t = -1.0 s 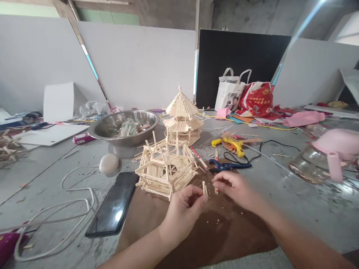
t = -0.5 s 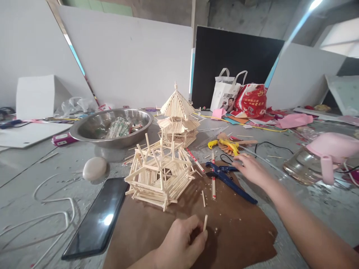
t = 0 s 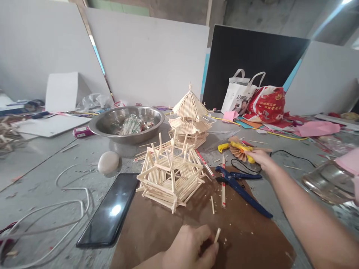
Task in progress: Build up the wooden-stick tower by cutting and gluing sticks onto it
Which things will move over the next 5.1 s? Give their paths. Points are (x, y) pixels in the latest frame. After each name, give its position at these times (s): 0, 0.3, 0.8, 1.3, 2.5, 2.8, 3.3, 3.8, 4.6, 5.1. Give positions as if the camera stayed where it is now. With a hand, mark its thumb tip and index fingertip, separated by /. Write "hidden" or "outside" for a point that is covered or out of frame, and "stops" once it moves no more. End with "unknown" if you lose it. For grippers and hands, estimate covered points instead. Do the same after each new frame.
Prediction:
yellow hot glue gun: (241, 151) (262, 134) (217, 171) (208, 174) (209, 172) (211, 171) (213, 168) (217, 166) (218, 165) (247, 142)
left hand: (212, 246)/(211, 253) (214, 250)/(214, 255) (218, 251)/(218, 256) (218, 252)/(217, 257) (218, 252)/(217, 256) (217, 253)/(216, 256) (216, 253)/(216, 255) (216, 254)/(216, 256) (216, 253)/(217, 257) (213, 250)/(214, 257)
right hand: (241, 149)/(246, 153) (250, 142)/(253, 142) (209, 183)/(208, 184) (202, 185)/(206, 191) (203, 183)/(219, 194) (204, 181)/(220, 192) (206, 179)/(222, 191) (210, 177)/(220, 188) (210, 175)/(220, 187) (241, 139)/(240, 147)

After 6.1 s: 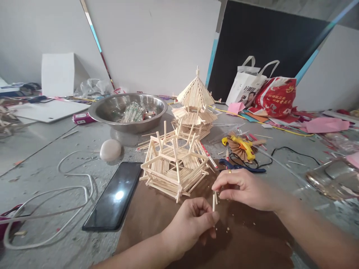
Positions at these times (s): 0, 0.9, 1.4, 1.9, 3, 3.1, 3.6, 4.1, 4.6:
short wooden stick: (214, 203) (187, 156) (183, 158) stops
left hand: (223, 213)/(212, 220) (199, 202)/(200, 193) (184, 184)/(187, 171) (180, 180)/(183, 164) (182, 180)/(181, 162) (182, 180)/(181, 162) (181, 180)/(181, 162) stops
right hand: (220, 197)/(214, 195) (198, 159)/(195, 159) (192, 158)/(189, 157) (191, 158)/(190, 160) (199, 152)/(196, 151) (199, 152)/(196, 150) (191, 154)/(189, 153) stops

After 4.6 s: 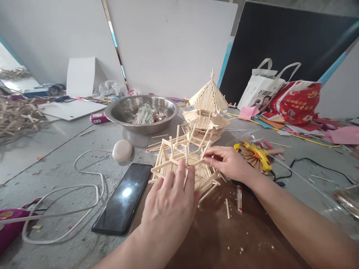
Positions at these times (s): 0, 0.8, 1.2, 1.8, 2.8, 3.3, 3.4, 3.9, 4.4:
open hexagonal wooden-stick tower section: (184, 168) (184, 168) (184, 168) (184, 168) (183, 168) (184, 170) (185, 170) (187, 175) (189, 175)
left hand: (191, 187)/(193, 169) (191, 196)/(194, 173) (188, 195)/(191, 171) (193, 202)/(193, 188) (186, 187)/(181, 195) (182, 188)/(174, 193) (178, 187)/(171, 194) (157, 177)/(169, 170) (158, 175)/(168, 167)
right hand: (205, 160)/(201, 161) (204, 162)/(203, 162) (203, 160)/(202, 162) (219, 151)/(209, 149) (218, 162)/(210, 163) (218, 168)/(210, 170) (220, 171)/(212, 174) (206, 202)/(198, 195) (241, 180)/(232, 175)

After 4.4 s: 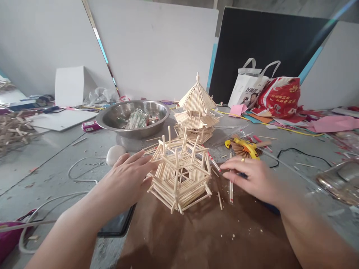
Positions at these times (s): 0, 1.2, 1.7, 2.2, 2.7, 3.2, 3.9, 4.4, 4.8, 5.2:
short wooden stick: (220, 200) (222, 200) (225, 195) (190, 174) (193, 175) (187, 166) stops
left hand: (150, 176)/(160, 168) (169, 193)/(172, 182) (170, 195)/(171, 189) (180, 186)/(179, 189) (180, 184)/(182, 185) (174, 176)/(169, 169) (176, 173)/(174, 170) stops
right hand: (226, 173)/(219, 169) (227, 199)/(220, 203) (230, 194)/(231, 198) (199, 175)/(197, 178) (199, 177)/(199, 175) (197, 165)/(197, 165) (194, 166)/(194, 167) (192, 165)/(196, 164) (194, 165)/(194, 165) (194, 167)/(196, 168)

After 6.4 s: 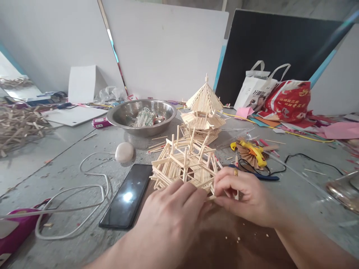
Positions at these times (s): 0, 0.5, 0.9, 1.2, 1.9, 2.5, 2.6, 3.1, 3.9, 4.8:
blue cutting pliers: (254, 173) (254, 173) (254, 173) (254, 173) (265, 171) (238, 196) (236, 195) (235, 198) stops
short wooden stick: (210, 198) (220, 210) (226, 206) (225, 203) (229, 209) (226, 207) stops
left hand: (203, 205)/(204, 207) (214, 216)/(219, 221) (231, 209)/(229, 220) (231, 207)/(228, 210) (229, 216)/(228, 212) (224, 214)/(229, 213) (224, 214)/(229, 219) (223, 213)/(228, 214) stops
right hand: (217, 200)/(218, 202) (225, 215)/(225, 213) (235, 198)/(233, 197) (256, 176)/(256, 171) (270, 182)/(261, 172) (247, 203)/(233, 183) (246, 204)/(233, 184) (245, 205)/(232, 188) (245, 206)/(231, 189) (244, 208)/(231, 192)

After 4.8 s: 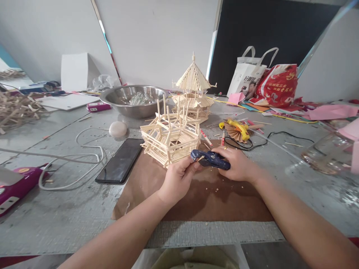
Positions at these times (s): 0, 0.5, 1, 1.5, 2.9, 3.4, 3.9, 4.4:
blue cutting pliers: (211, 159) (212, 159) (211, 158) (212, 159) (218, 152) (214, 157) stops
right hand: (221, 168)/(210, 155) (222, 168)/(210, 155) (221, 165)/(210, 154) (220, 166)/(213, 157) (224, 160)/(217, 145) (220, 164)/(213, 151) stops

